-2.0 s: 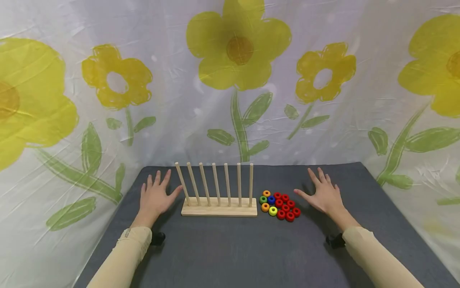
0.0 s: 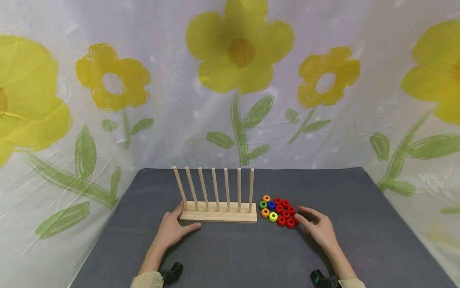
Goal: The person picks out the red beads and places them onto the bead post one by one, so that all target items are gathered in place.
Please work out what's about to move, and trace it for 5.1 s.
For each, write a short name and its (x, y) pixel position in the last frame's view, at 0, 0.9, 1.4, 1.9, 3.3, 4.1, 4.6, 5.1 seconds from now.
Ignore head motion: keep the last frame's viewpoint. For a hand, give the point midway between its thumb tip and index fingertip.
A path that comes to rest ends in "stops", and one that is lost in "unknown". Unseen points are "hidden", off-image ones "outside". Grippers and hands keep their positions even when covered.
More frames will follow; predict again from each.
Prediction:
red bead: (297, 218) (297, 218) (297, 217) (297, 217) (298, 212) (292, 206) (289, 202) (286, 199)
right hand: (290, 209) (289, 215) (289, 216) (289, 216) (290, 210) (284, 204) (281, 201) (279, 199)

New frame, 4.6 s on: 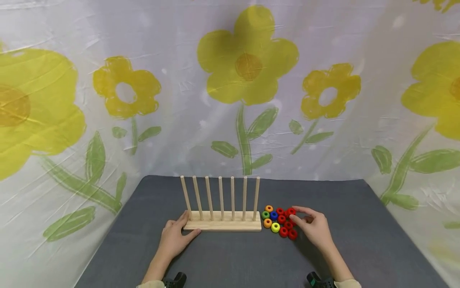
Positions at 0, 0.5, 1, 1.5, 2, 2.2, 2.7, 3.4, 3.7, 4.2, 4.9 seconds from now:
red bead: (292, 211) (289, 209) (286, 207) (282, 205) (274, 200) (272, 198) (267, 191) (264, 179) (262, 176) (260, 174) (258, 176)
right hand: (284, 210) (281, 209) (279, 206) (275, 204) (267, 200) (265, 197) (260, 190) (258, 180) (256, 176) (254, 175) (252, 176)

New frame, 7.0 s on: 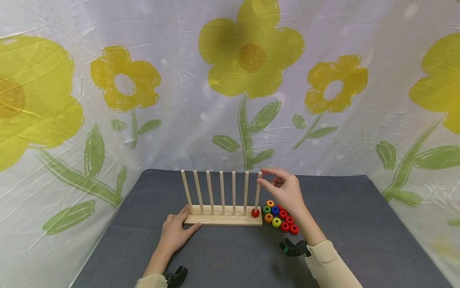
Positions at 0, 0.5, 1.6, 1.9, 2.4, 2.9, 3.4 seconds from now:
red bead: (290, 220) (290, 220) (290, 220) (290, 220) (290, 220) (290, 220) (298, 213)
right hand: (253, 175) (258, 183) (286, 205) (291, 209) (292, 213) (291, 215) (289, 215)

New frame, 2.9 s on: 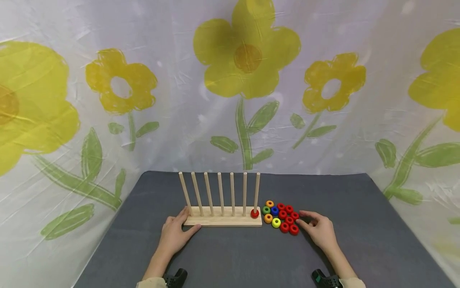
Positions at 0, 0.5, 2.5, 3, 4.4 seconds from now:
red bead: (295, 216) (294, 216) (296, 212) (296, 210) (292, 206)
right hand: (290, 215) (289, 215) (290, 212) (289, 209) (285, 205)

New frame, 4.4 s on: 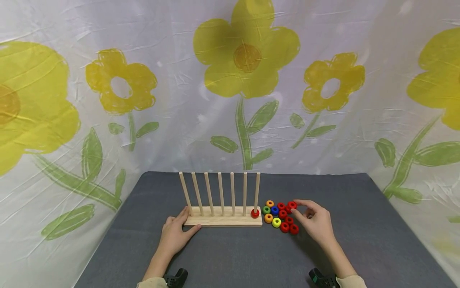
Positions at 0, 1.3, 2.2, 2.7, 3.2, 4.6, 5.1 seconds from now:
red bead: (292, 205) (282, 198) (276, 196) (275, 193) (271, 191) (265, 182) (267, 179)
right hand: (285, 205) (275, 198) (270, 196) (268, 193) (265, 191) (259, 183) (261, 179)

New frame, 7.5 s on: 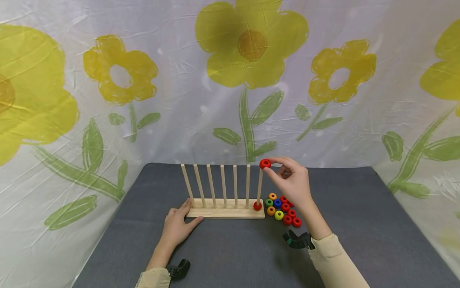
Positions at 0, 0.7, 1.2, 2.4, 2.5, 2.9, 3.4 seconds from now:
red bead: (265, 164) (262, 165) (262, 166) (257, 203) stops
right hand: (259, 164) (257, 165) (256, 166) (258, 169) (260, 170) (265, 175) (274, 181)

